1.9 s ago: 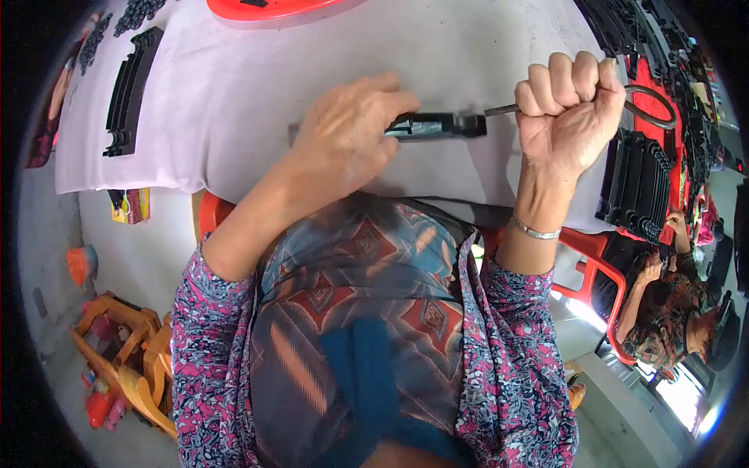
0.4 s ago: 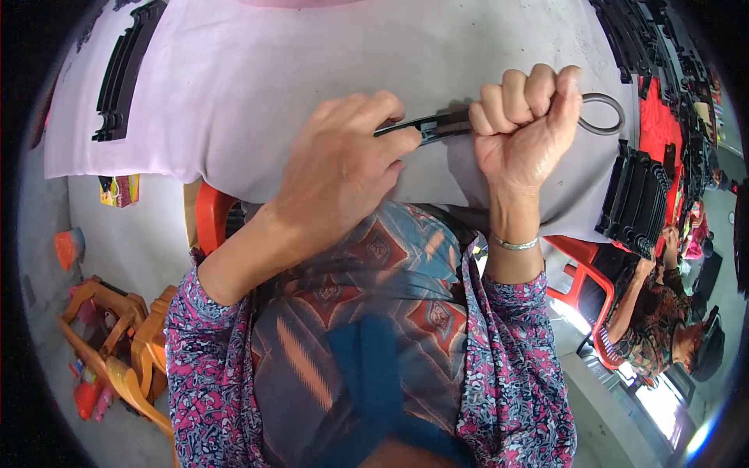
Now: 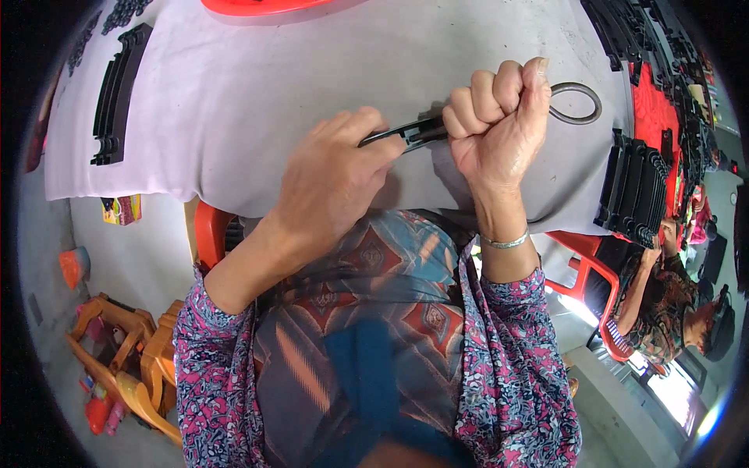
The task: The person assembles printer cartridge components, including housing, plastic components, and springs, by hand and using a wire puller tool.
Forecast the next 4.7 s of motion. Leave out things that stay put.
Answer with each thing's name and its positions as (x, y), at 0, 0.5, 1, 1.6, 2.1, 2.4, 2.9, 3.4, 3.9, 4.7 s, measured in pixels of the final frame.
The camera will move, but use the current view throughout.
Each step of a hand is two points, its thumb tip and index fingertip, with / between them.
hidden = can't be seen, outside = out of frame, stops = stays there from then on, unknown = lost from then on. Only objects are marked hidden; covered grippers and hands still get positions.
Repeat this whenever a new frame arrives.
long black plastic housing: (380, 142) (382, 146) (381, 144) (393, 130) (393, 143) (363, 128) (145, 78) (146, 70) (135, 90) (135, 90)
metal wire puller with loop handle: (527, 105) (522, 94) (511, 85) (525, 89) (566, 95) (510, 92) (507, 85) (512, 79) (509, 81) (507, 83)
left hand: (381, 166)/(395, 146) (379, 165)/(391, 149) (376, 162)/(391, 144) (378, 153)/(390, 138) (384, 165)/(388, 154) (351, 150)/(352, 140) (153, 97)/(149, 95) (149, 88)/(144, 89) (266, 82)/(259, 54) (322, 98)/(325, 64)
right hand: (547, 61)/(509, 109) (521, 46)/(502, 99) (505, 38)/(492, 93) (500, 38)/(488, 92) (551, 72)/(542, 92) (509, 83)/(513, 84) (507, 80)/(513, 74) (510, 82)/(515, 79) (505, 66)/(516, 67) outside

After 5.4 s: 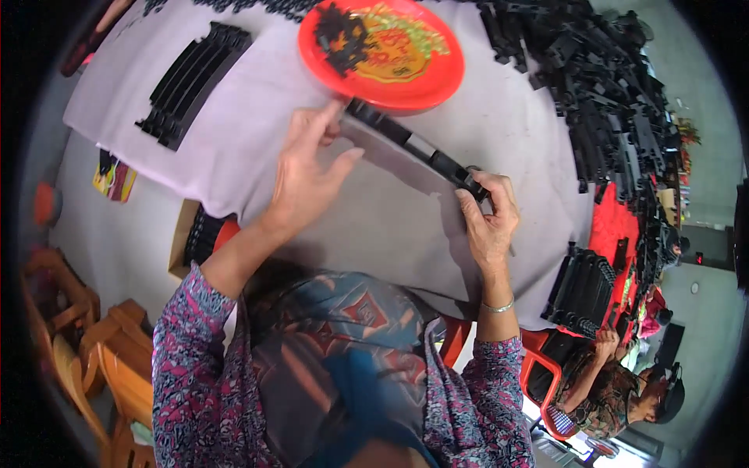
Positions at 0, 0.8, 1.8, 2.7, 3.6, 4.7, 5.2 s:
long black plastic housing: (415, 146) (399, 188) (384, 179) (386, 178) (400, 187) stops
left hand: (351, 155)/(345, 114) (360, 186)/(361, 153) (338, 174)/(347, 143) (341, 174)/(350, 142) (363, 186)/(364, 153) (366, 191)/(370, 159) (367, 195)/(370, 164)
right hand: (464, 190)/(477, 176) (445, 208)/(452, 199) (494, 181)/(469, 202) (458, 176)/(464, 205) (461, 118)/(460, 118) (425, 46)/(427, 46) (430, 57)/(434, 51)

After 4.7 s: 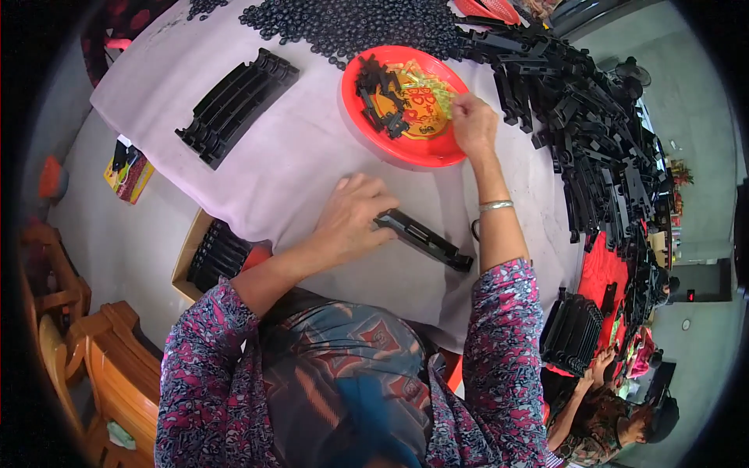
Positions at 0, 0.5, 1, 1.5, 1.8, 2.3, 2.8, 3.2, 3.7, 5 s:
metal wire puller with loop handle: (477, 238) (477, 238) (477, 238) (477, 238) (477, 238) (477, 238) (477, 238) (477, 238) (495, 250) (500, 252)
long black plastic housing: (419, 236) (419, 237) (411, 245) (406, 261) (401, 259) (407, 258) (405, 261) stops
small green translucent vial: hidden (446, 109) (464, 180) (428, 263) (411, 260) stops
left hand: (387, 235)/(393, 207) (388, 239)/(394, 212) (379, 247)/(384, 225) (370, 263)/(375, 241) (373, 267)/(378, 245) (392, 268)/(393, 247) (398, 259)/(396, 250) (396, 255)/(398, 245) (375, 264)/(389, 239) (381, 268)/(395, 249)
right hand: (446, 106)/(448, 106) (448, 116)/(452, 110) (468, 186)/(464, 178) (441, 268)/(440, 256) (424, 272)/(427, 258) (421, 270)/(423, 254) (414, 265)/(417, 243) (411, 261)/(412, 242) (496, 252)/(503, 239) (538, 236)/(502, 256)

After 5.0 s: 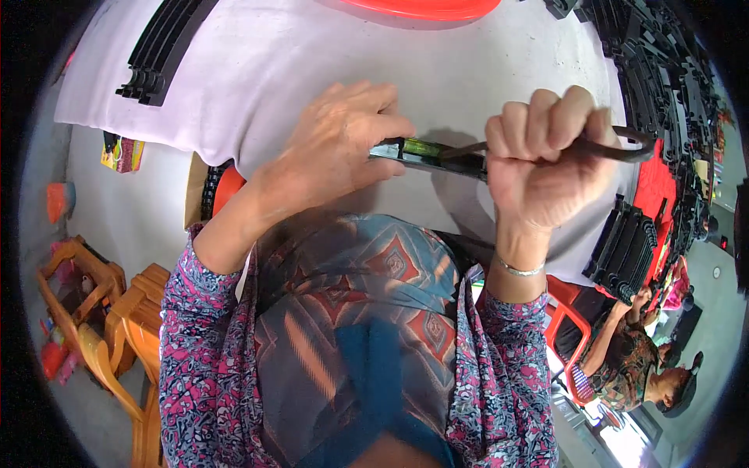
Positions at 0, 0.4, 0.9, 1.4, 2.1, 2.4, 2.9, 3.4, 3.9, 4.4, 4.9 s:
metal wire puller with loop handle: (562, 139) (529, 147) (526, 145) (555, 126) (552, 156) (544, 165) (555, 154) (547, 142) (540, 118) hidden hidden
left hand: (388, 163)/(404, 135) (392, 164)/(403, 134) (395, 164)/(405, 131) (391, 163)/(401, 136) (394, 165)/(403, 136) (394, 164)/(403, 135) (392, 164)/(402, 132) (397, 157)/(401, 114) (323, 30)/(320, 82) unknown
right hand: (619, 123)/(565, 146) (580, 100)/(520, 156) (564, 99)/(523, 155) (557, 78)/(550, 98) (610, 108)/(566, 157) (606, 116)/(558, 165) (607, 113)/(569, 155) (545, 101)/(538, 115) (535, 103)/(539, 103) outside outside

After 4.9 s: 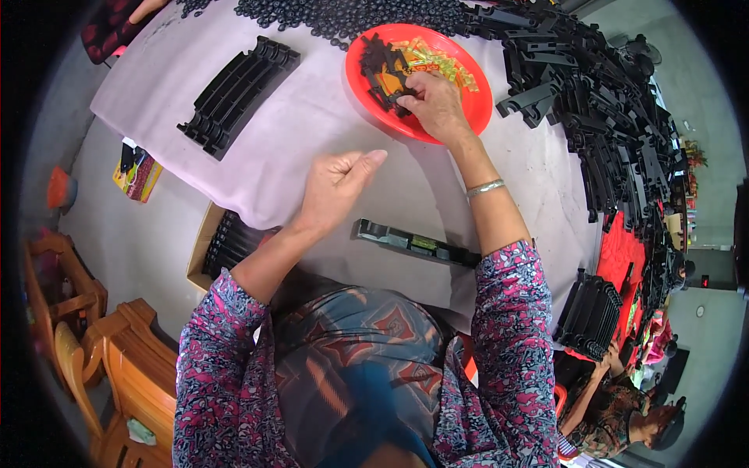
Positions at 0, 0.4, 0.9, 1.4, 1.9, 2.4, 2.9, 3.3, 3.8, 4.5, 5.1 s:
small black plastic clip: (404, 98) (425, 128) (434, 181) (449, 227) (438, 244) (428, 241) (424, 244) (425, 247) (425, 247) (433, 249) (432, 255)
left hand: (378, 152)/(363, 189) (387, 145)/(390, 143) (415, 186)/(422, 176) (437, 234)/(441, 218) (400, 247)/(415, 222) (401, 249)/(412, 227) (405, 253)/(410, 232) (406, 254)/(411, 235) (400, 262)/(408, 237) (405, 252)/(411, 234) (415, 248)/(414, 245)
right hand: (404, 100)/(410, 87) (441, 122)/(442, 112) (449, 184)/(455, 171) (456, 228)/(460, 222) (454, 243)/(455, 241) (446, 242)/(447, 241) (444, 242)/(448, 242) (443, 245)/(447, 246) (444, 246)/(454, 244) (449, 251)/(461, 244) (446, 260)/(459, 247)

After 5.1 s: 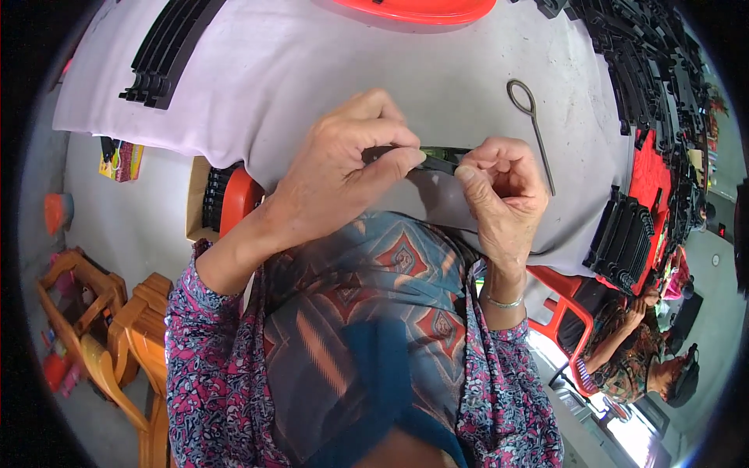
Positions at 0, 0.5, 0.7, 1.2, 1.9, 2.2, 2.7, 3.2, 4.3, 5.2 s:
long black plastic housing: (439, 156) (439, 156) (439, 156) (439, 156) (439, 156) (422, 162) (422, 161) (424, 161) (424, 160) (434, 160)
small black plastic clip: (439, 165) (433, 154) (435, 155) (445, 157) (460, 159) (437, 158) (431, 157) (433, 157) (429, 154) (437, 154)
left hand: (414, 157)/(413, 153) (403, 144)/(403, 145) (409, 147)/(408, 147) (415, 151)/(416, 157) (406, 143)/(406, 135) (395, 152)/(401, 137) (391, 151)/(400, 140) (391, 151)/(400, 140) (393, 153)/(401, 140) (407, 154)/(415, 145)
right hand: (458, 170)/(475, 153) (454, 159)/(453, 156) (452, 160)/(451, 162) (467, 156)/(462, 163) (484, 156)/(480, 162) (459, 156)/(458, 168) (458, 154)/(458, 166) (459, 151)/(460, 165) (456, 149)/(457, 163) (464, 148)/(465, 161)

